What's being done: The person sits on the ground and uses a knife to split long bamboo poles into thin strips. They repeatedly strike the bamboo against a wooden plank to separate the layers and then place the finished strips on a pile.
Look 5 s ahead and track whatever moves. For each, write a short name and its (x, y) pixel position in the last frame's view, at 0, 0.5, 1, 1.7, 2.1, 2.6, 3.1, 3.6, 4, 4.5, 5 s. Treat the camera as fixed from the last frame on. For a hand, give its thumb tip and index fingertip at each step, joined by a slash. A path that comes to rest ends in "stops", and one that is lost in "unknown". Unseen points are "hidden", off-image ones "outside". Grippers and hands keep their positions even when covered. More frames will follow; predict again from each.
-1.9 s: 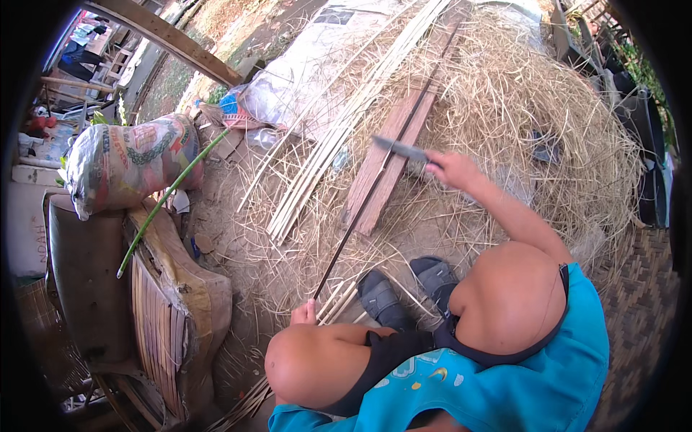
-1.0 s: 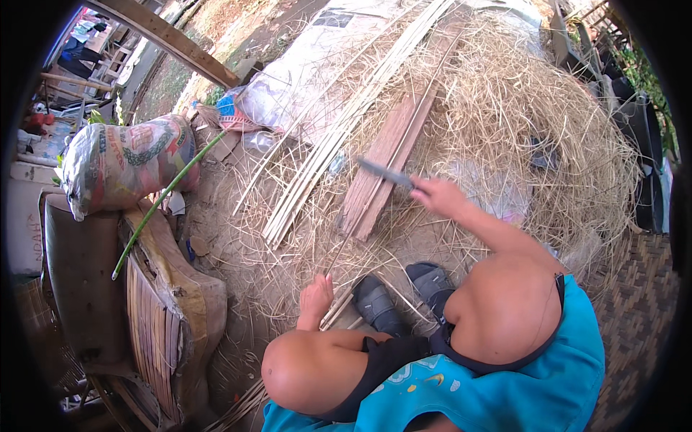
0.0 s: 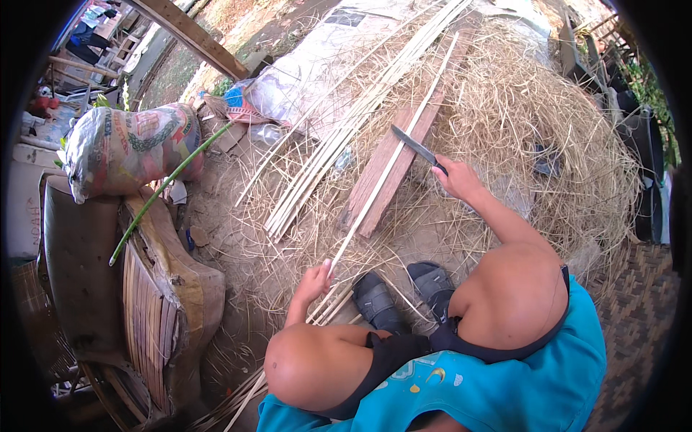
knife with black handle: (421, 150) (444, 123) (392, 189) (460, 114) (451, 131) (394, 179) (446, 125) (399, 175) (399, 164) (399, 169) (373, 216)
thin bamboo strip: (370, 202) (371, 204) (372, 206) (356, 232) (353, 228) (347, 233) (330, 265) (337, 252) (334, 255) (345, 241) (343, 241)
left hand: (329, 261)/(334, 279) (333, 264)/(334, 273) (337, 254)/(343, 267) (316, 287)/(311, 292) (326, 267)/(320, 271) (333, 256)/(330, 268) (313, 295)/(315, 303) (337, 260)/(329, 267) (332, 258)/(329, 270) (343, 245)/(344, 257) (343, 240)/(339, 248)
right hand: (436, 169)/(438, 157) (451, 141)/(454, 139) (424, 181)/(424, 170) (462, 136)/(466, 135) (461, 151)/(464, 147) (410, 204)/(409, 189) (457, 143)/(460, 139) (418, 192)/(418, 175) (417, 181)/(416, 171) (411, 195)/(411, 181) (412, 198)/(411, 185)

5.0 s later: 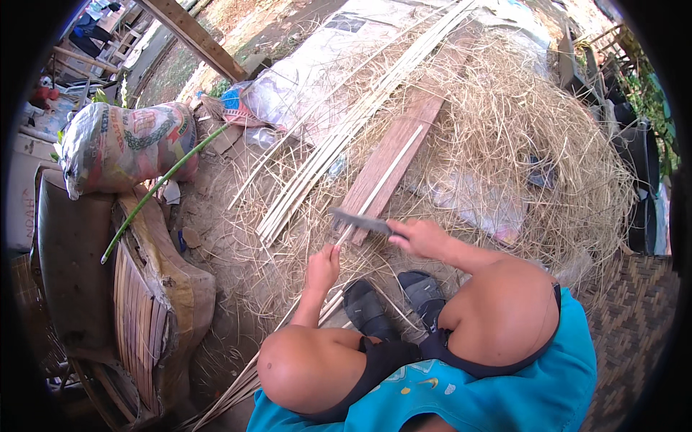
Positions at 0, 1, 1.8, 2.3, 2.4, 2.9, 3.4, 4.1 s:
knife with black handle: (369, 224) (423, 171) (409, 204) (417, 213) (417, 212) (414, 209) (381, 245) (391, 195)
thin bamboo strip: (337, 246) (299, 301) hidden hidden hidden hidden hidden hidden
thin bamboo strip: hidden hidden hidden (366, 107) (369, 103) (349, 63) (422, 113) (422, 139)
left hand: (338, 246)/(334, 253) (292, 314)/(293, 324) (256, 194)/(251, 187) (324, 166)/(322, 167) (326, 167)/(323, 164) (295, 110)/(284, 110) (386, 147)/(384, 160) (424, 139)/(422, 140)
right hand: (408, 207)/(408, 194) (434, 191)/(437, 181) (426, 229)/(431, 212) (432, 235)/(438, 218) (433, 236)/(439, 218) (429, 234)/(436, 216) (403, 263)/(398, 246) (411, 230)/(412, 236)

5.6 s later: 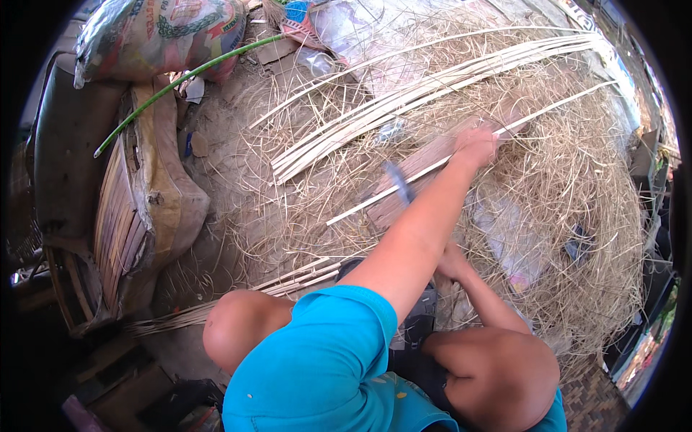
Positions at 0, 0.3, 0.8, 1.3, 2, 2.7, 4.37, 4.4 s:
knife with black handle: (404, 191) (431, 176) (370, 229) (424, 178) (474, 180) (403, 198) (375, 231) (390, 222)
thin bamboo strip: (487, 138) (489, 138) (484, 139) (482, 137) (482, 142) (465, 150) (475, 147) (477, 155)
left hand: (496, 136)/(488, 140) (499, 137)/(487, 139) (498, 136)/(486, 137) (494, 135)/(482, 134) (365, 183)/(342, 179) (341, 231)/(337, 237) (327, 230)/(317, 248) (320, 234)/(310, 253)
right hand: (420, 248)/(415, 244) (439, 224)/(430, 232) (390, 284)/(385, 262) (419, 246)/(417, 235) (484, 221)/(496, 200) (452, 205)/(461, 194) (455, 217)/(461, 202) (446, 224)/(452, 209)

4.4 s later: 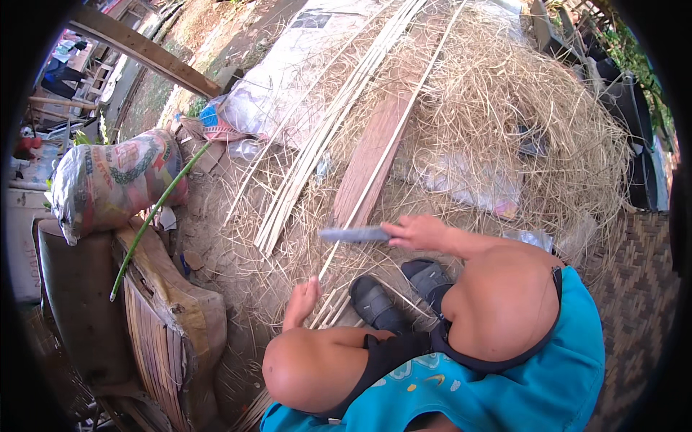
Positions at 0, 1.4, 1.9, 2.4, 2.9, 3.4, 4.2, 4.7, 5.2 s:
knife with black handle: (362, 234) (381, 184) (357, 246) (354, 253) (406, 144) (427, 121) (378, 184) (399, 148) (414, 130)
thin bamboo strip: (395, 138) (384, 143) (381, 155) (380, 158) (371, 172) (360, 198) (359, 189) (351, 210) (345, 216)
left hand: (316, 276)/(318, 297) (322, 266)/(322, 278) (333, 266)/(326, 275) (317, 265)/(323, 282) (315, 283)/(318, 291) (297, 311)/(297, 320) (325, 260)/(325, 273) (322, 284)/(318, 290) (318, 286)/(319, 298)
right hand: (406, 206)/(403, 192) (400, 201)/(401, 188) (393, 237)/(389, 222) (404, 201)/(403, 189) (425, 161)/(425, 147) (439, 138)/(441, 133) (398, 202)/(398, 187) (415, 167)/(417, 157) (426, 149)/(429, 148)

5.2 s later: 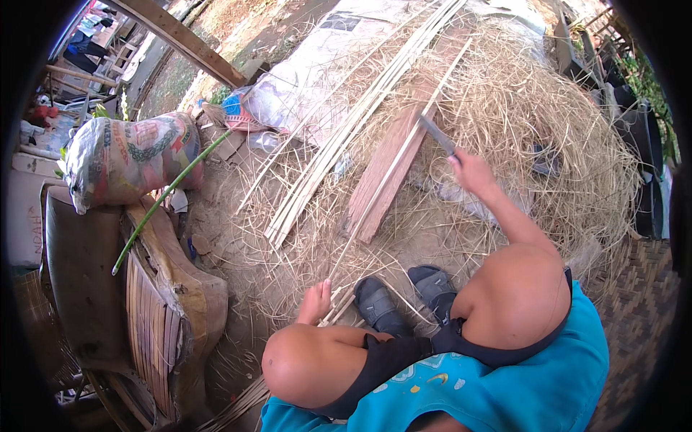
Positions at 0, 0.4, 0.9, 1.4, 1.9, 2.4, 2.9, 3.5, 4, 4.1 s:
knife with black handle: (441, 138) (410, 169) (382, 220) (405, 176) (406, 181) (463, 117) (480, 124) (395, 195) (385, 204) (382, 219)
thin bamboo strip: (364, 214) (358, 225) (361, 225) (355, 235) (352, 240) (333, 280) (336, 272) (341, 259) (348, 233) (349, 239)
left hand: (328, 279)/(328, 291) (321, 283)/(321, 300) (337, 261)/(339, 271) (341, 260)/(335, 266) (343, 256)/(340, 266) (317, 303)/(316, 314) (335, 277)/(332, 281) (336, 262)/(338, 282) (344, 239)/(347, 251) (345, 241)/(346, 253)
right hand: (450, 159)/(454, 158) (423, 188)/(424, 176) (417, 213)/(415, 198) (428, 195)/(428, 183) (425, 198)/(426, 184) (470, 134)/(474, 132) (480, 138)/(483, 135) (417, 212)/(414, 200) (421, 196)/(423, 183) (433, 178)/(434, 166)

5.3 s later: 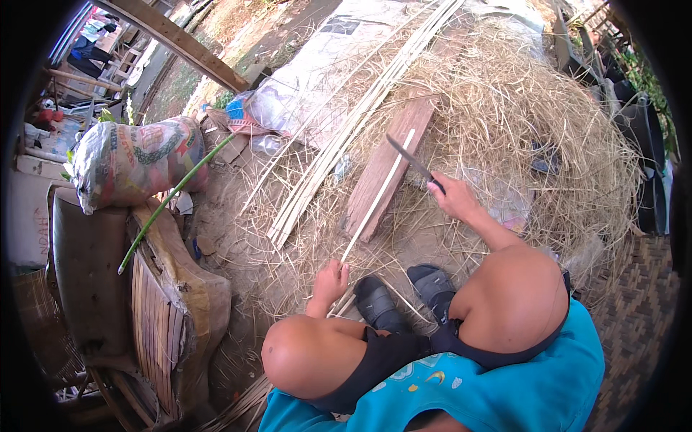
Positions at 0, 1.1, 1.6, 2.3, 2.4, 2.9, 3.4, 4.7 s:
knife with black handle: (417, 165) (461, 160) (542, 169) (507, 186) (503, 184) (476, 210) (469, 212) hidden
thin bamboo strip: (343, 260) (322, 309) hidden hidden hidden hidden hidden hidden
handful of bamboo shavings: hidden hidden hidden hidden hidden (304, 258) (325, 247) (401, 167)
left hand: (345, 264)/(340, 268) (293, 310)/(292, 315) (240, 321)/(239, 318) (268, 307)/(260, 287) (258, 314)/(255, 295) (266, 246)/(266, 249) (359, 243)/(323, 234) (379, 195)/(371, 186)
right hand: (431, 187)/(433, 175) (458, 161)/(457, 165) (539, 172)/(545, 175) (500, 187)/(495, 191) (491, 196)/(489, 200) (473, 232)/(472, 229) (469, 240)/(471, 230) (521, 239)/(524, 228)

